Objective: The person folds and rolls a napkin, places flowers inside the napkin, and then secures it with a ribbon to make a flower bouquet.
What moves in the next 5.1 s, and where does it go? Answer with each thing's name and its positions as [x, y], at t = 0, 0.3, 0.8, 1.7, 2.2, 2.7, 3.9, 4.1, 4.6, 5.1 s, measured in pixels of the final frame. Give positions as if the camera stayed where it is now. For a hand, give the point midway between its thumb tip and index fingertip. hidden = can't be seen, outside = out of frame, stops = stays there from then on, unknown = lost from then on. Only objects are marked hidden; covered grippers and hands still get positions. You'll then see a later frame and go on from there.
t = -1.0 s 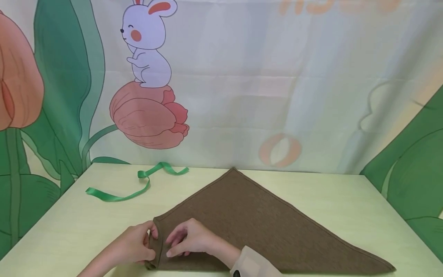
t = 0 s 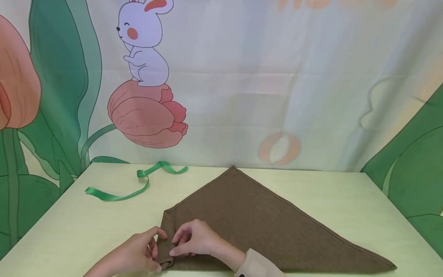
left hand: [171, 243] [166, 246] [165, 247] [167, 245] [170, 243] [172, 240] [181, 238] [190, 237] [202, 239] [193, 244]
right hand: [177, 240] [176, 243] [172, 246] [172, 248] [174, 248] [178, 235] [192, 223] [197, 224] [200, 237] [198, 244]

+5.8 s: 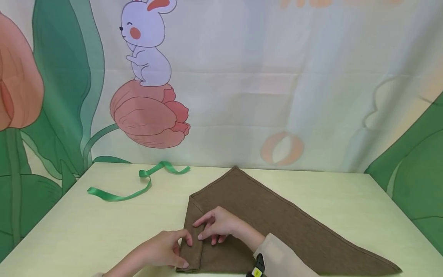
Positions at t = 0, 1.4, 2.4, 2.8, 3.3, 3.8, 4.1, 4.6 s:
brown cloth napkin: [259, 225] [259, 229] [264, 221] [266, 223] [266, 223] [266, 224] [269, 220] [251, 231]
left hand: [193, 247] [198, 240] [218, 233] [223, 236] [215, 244] stops
right hand: [198, 225] [201, 244] [223, 231] [222, 230] [224, 238] [224, 240] [220, 226] [218, 201]

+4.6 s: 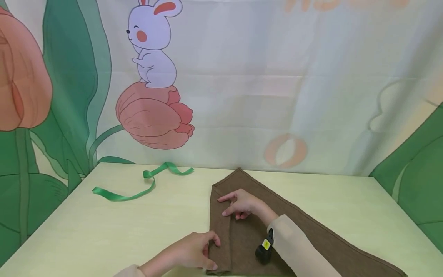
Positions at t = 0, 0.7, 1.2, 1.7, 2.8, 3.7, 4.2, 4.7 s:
brown cloth napkin: [254, 232] [258, 243] [268, 225] [256, 221] [259, 216] [257, 247] [253, 233] [250, 231]
left hand: [218, 248] [221, 246] [222, 246] [210, 236] [227, 248] [226, 252] [225, 258] [225, 258]
right hand: [221, 202] [225, 216] [227, 241] [218, 237] [233, 233] [231, 218] [231, 197] [234, 181]

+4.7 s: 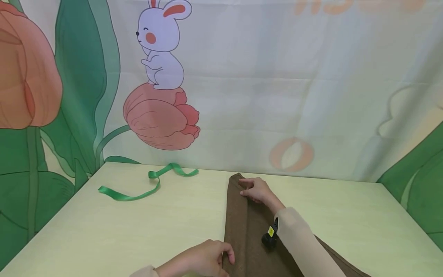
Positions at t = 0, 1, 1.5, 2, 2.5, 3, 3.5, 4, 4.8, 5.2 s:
brown cloth napkin: [255, 235] [255, 218] [240, 216] [241, 211] [240, 224] [244, 224] [243, 224] [248, 233] stops
left hand: [229, 261] [228, 261] [215, 252] [231, 251] [249, 254] [239, 253] [238, 256] stops
right hand: [238, 184] [233, 236] [223, 234] [236, 223] [241, 219] [245, 231] [245, 232] [241, 207] [246, 179] [247, 210]

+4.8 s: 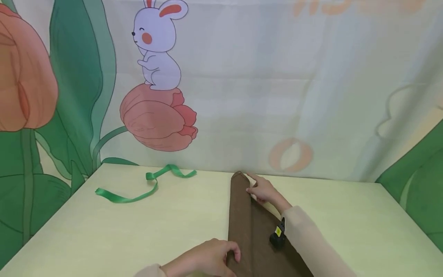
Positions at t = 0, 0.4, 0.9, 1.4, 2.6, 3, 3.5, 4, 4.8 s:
brown cloth napkin: [246, 233] [245, 236] [244, 226] [227, 224] [245, 229] [246, 231] [246, 230] [247, 235] [247, 234]
left hand: [236, 261] [237, 260] [238, 255] [220, 251] [255, 255] [244, 255] [245, 258] stops
right hand: [245, 179] [246, 211] [241, 241] [224, 239] [250, 226] [248, 236] [250, 239] [246, 214] [247, 189]

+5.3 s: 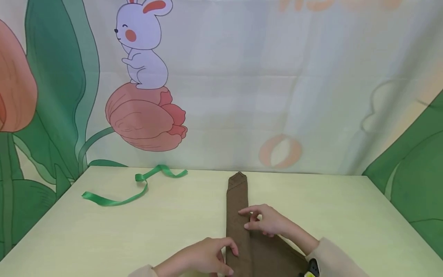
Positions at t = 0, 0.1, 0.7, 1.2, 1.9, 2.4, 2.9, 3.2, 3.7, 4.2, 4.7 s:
brown cloth napkin: [239, 232] [238, 233] [229, 223] [224, 223] [238, 224] [242, 227] stops
left hand: [234, 255] [234, 254] [229, 245] [220, 238] [243, 246] [235, 247] [239, 250] [238, 251] [237, 252] [239, 249] [238, 245]
right hand: [240, 213] [241, 221] [232, 230] [229, 226] [242, 218] [244, 230] [245, 225] [244, 211] [245, 189] [246, 187] [245, 227]

